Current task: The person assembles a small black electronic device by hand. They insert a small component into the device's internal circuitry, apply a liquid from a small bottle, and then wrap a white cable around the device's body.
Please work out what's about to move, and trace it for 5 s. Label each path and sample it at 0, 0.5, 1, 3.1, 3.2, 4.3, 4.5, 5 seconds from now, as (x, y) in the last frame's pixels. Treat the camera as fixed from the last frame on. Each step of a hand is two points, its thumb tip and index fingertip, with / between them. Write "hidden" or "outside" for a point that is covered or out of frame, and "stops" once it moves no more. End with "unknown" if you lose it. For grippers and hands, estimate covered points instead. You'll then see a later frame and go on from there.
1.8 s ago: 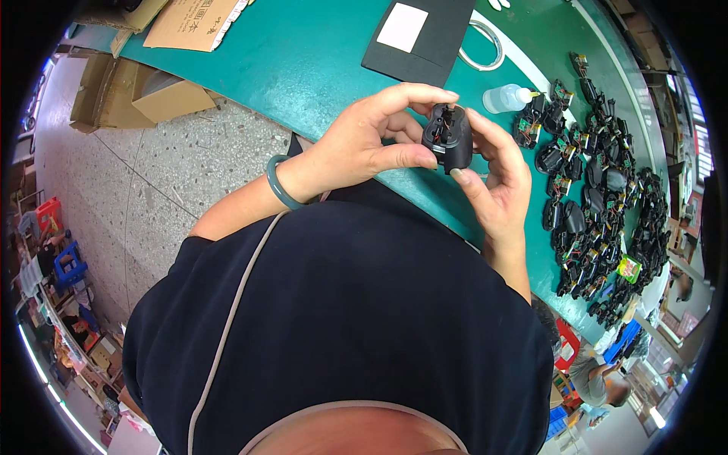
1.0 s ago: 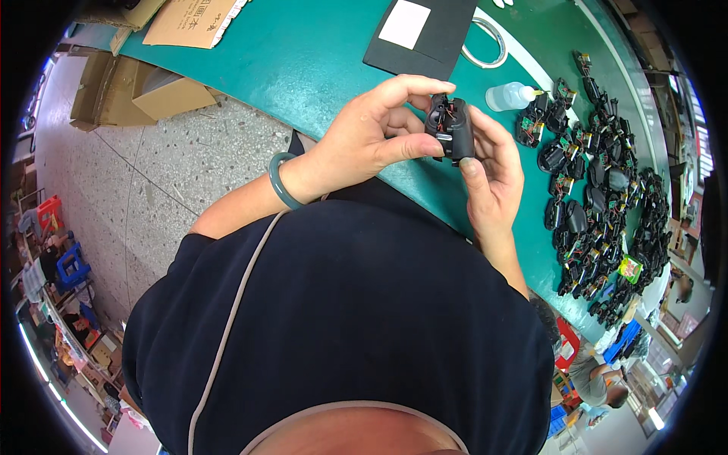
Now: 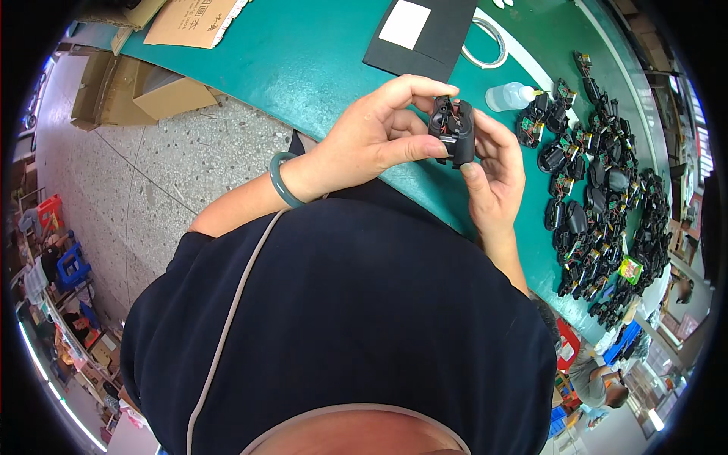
black plastic device housing: (453, 131) (443, 138) (436, 131) (445, 145) (445, 146) (450, 154) stops
left hand: (434, 148)/(448, 92) (428, 102)/(454, 98) (430, 120)/(452, 100) (430, 175)/(448, 115) (430, 175)/(447, 115) (426, 191)/(460, 116) (426, 195)/(458, 121) (429, 198)/(458, 122)
right hand: (454, 163)/(476, 112) (439, 179)/(470, 127) (428, 164)/(462, 123) (440, 177)/(466, 136) (440, 178)/(466, 136) (436, 188)/(474, 145) stops

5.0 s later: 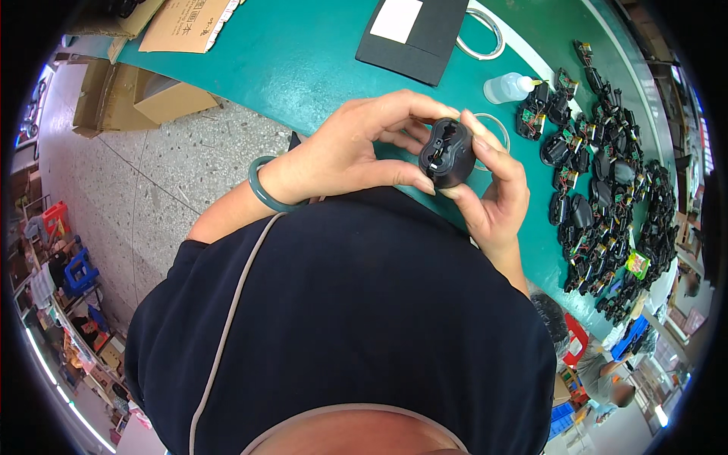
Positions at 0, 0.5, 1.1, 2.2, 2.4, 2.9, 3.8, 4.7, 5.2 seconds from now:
black plastic device housing: (447, 152) (435, 135) (441, 124) (432, 132) (428, 132) (440, 144) (463, 148) (451, 151) (449, 154)
left hand: (426, 196)/(453, 116) (434, 161)/(454, 100) (441, 161)/(440, 95) (432, 101)/(410, 122) (409, 57)/(403, 101) (438, 178)/(451, 108) (449, 213)/(437, 146) (417, 136)/(434, 124) (431, 143)/(443, 130)
right hand: (436, 190)/(470, 141) (421, 167)/(453, 122) (436, 144)/(459, 102) (432, 118)/(442, 112) (446, 114)/(443, 115) (443, 146)/(456, 130) (501, 120)/(459, 119) (497, 125)/(447, 118) (497, 123)/(433, 116)

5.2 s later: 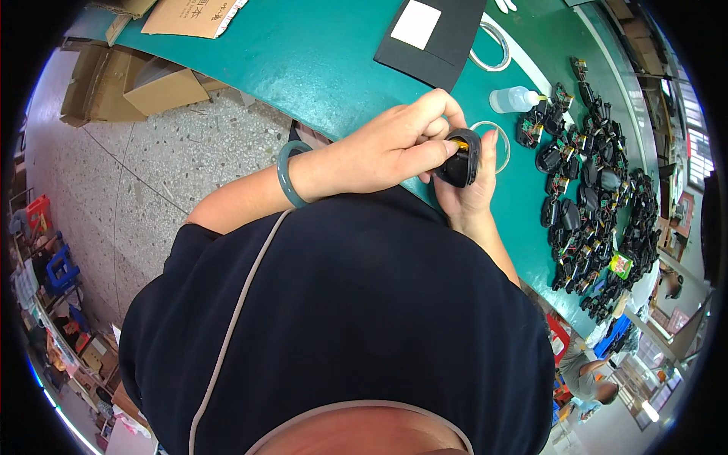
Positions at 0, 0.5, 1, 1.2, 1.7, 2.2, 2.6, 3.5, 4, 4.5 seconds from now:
black plastic device housing: (458, 158) (454, 153) (418, 149) (414, 160) (395, 108) (391, 99) (355, 84) (390, 108) (434, 151) (432, 161)
white tape roll with green core: (485, 148) (485, 148) (485, 148) (485, 148) (485, 148) (485, 148) (485, 148) (484, 146) (527, 182) (544, 164)
thin white tape roll: (488, 45) (488, 45) (488, 45) (488, 45) (488, 45) (488, 45) (507, 38) (504, 204) stops
left hand: (448, 147)/(459, 136) (448, 111)/(453, 131) (436, 176)/(436, 132) (422, 187)/(434, 139) (409, 115)/(409, 97) (400, 94)/(405, 78) (356, 76)/(365, 59) (398, 106)/(400, 89) (444, 159)/(449, 142) (437, 188)/(448, 156)
right hand: (502, 131)/(441, 121) (492, 122)/(428, 121) (420, 137)/(420, 149) (410, 146)/(416, 147) (461, 169)/(480, 155) (583, 86)/(585, 73) (522, 70)/(521, 57) (449, 171)/(457, 161) (481, 204)/(479, 193) (504, 158)/(516, 135)

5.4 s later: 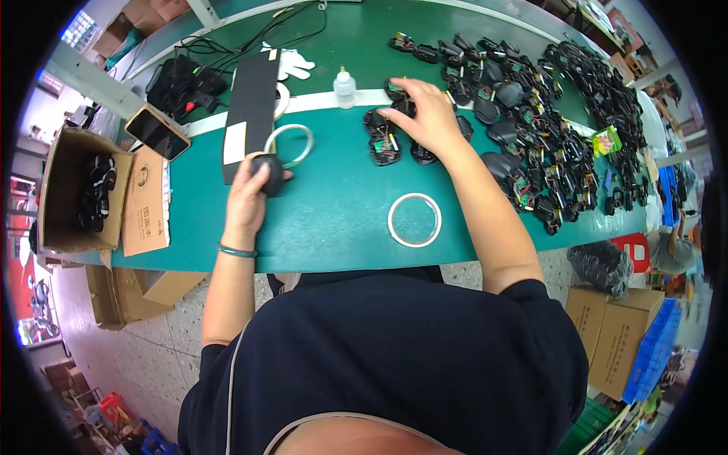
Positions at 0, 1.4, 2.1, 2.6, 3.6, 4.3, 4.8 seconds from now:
black plastic device housing: (267, 174) (340, 225) (336, 220) (341, 247) (336, 246) (342, 190) (344, 191)
white tape roll with green core: (289, 146) (391, 217) (382, 216) (379, 240) (381, 239) (375, 202) (371, 205)
left hand: (266, 166)/(271, 154) (338, 232)/(357, 213) (336, 222)/(354, 206) (347, 268)/(359, 245) (330, 264)/(357, 246) (349, 183)/(340, 174) (354, 190)/(345, 175)
right hand: (384, 114)/(396, 81) (416, 224)/(419, 206) (405, 227)/(406, 201) (403, 236)/(397, 217) (441, 203)/(432, 194) (383, 208)/(384, 208) (384, 212)/(383, 211)

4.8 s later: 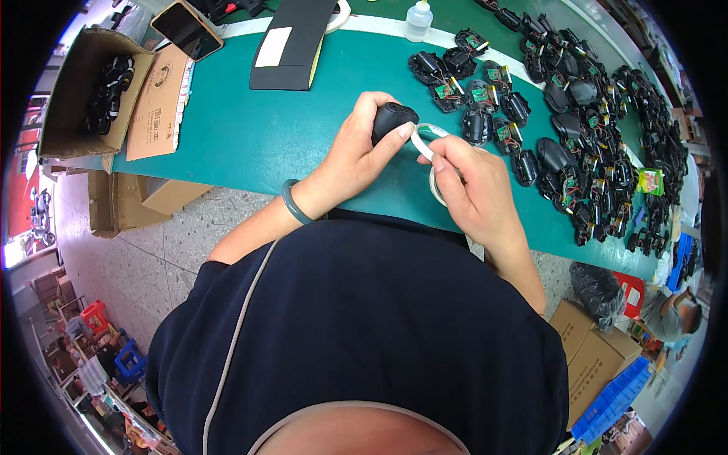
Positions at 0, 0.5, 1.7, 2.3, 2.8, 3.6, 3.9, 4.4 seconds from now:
black plastic device housing: (394, 125) (394, 126) (387, 131) (382, 133) (399, 156) (410, 179) (414, 166) (423, 163)
white tape roll with green core: (437, 149) (436, 152) (442, 138) (476, 120) (445, 123) (419, 125) (427, 134) (435, 136)
left hand: (406, 127)/(398, 109) (407, 130)/(400, 112) (410, 139)/(391, 115) (406, 147)/(392, 107) (399, 156)/(416, 137) (414, 135)/(432, 173) (399, 123)/(436, 151) (411, 139)/(438, 158)
right hand: (437, 161)/(435, 160) (434, 166)/(436, 167) (445, 153)/(442, 149) (453, 185)/(480, 106) (429, 152)/(459, 135) (415, 203)/(412, 136) (411, 168)/(423, 137) (446, 142)/(437, 121)

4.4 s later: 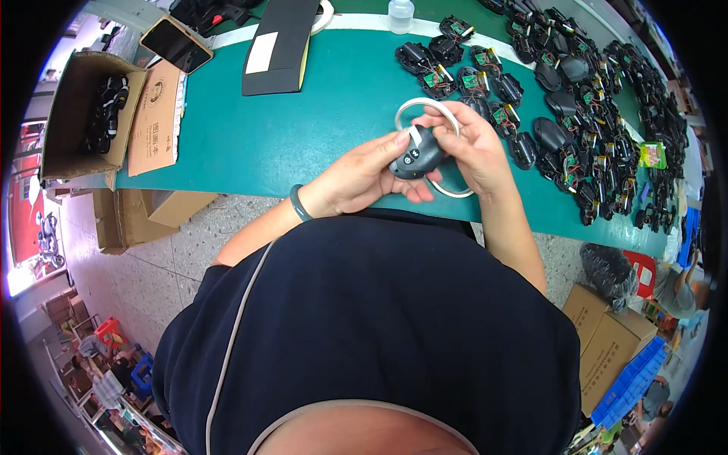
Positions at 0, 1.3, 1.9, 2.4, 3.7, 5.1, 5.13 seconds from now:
black plastic device housing: (417, 152) (358, 143) (357, 139) (356, 138) (372, 103) (378, 116) (378, 116)
white tape roll with green core: (428, 125) (392, 151) (389, 148) (389, 144) (442, 116) (431, 135) (432, 136)
left hand: (403, 130)/(433, 147) (334, 143)/(382, 137) (332, 139)/(382, 133) (334, 139)/(381, 131) (367, 100)/(378, 84) (392, 116)/(380, 98) (392, 116)/(382, 99)
right hand: (438, 130)/(428, 110) (418, 175)/(433, 144) (415, 167)/(431, 142) (433, 146)/(429, 135) (457, 127)/(442, 129) (428, 136)/(427, 140) (430, 137)/(428, 141)

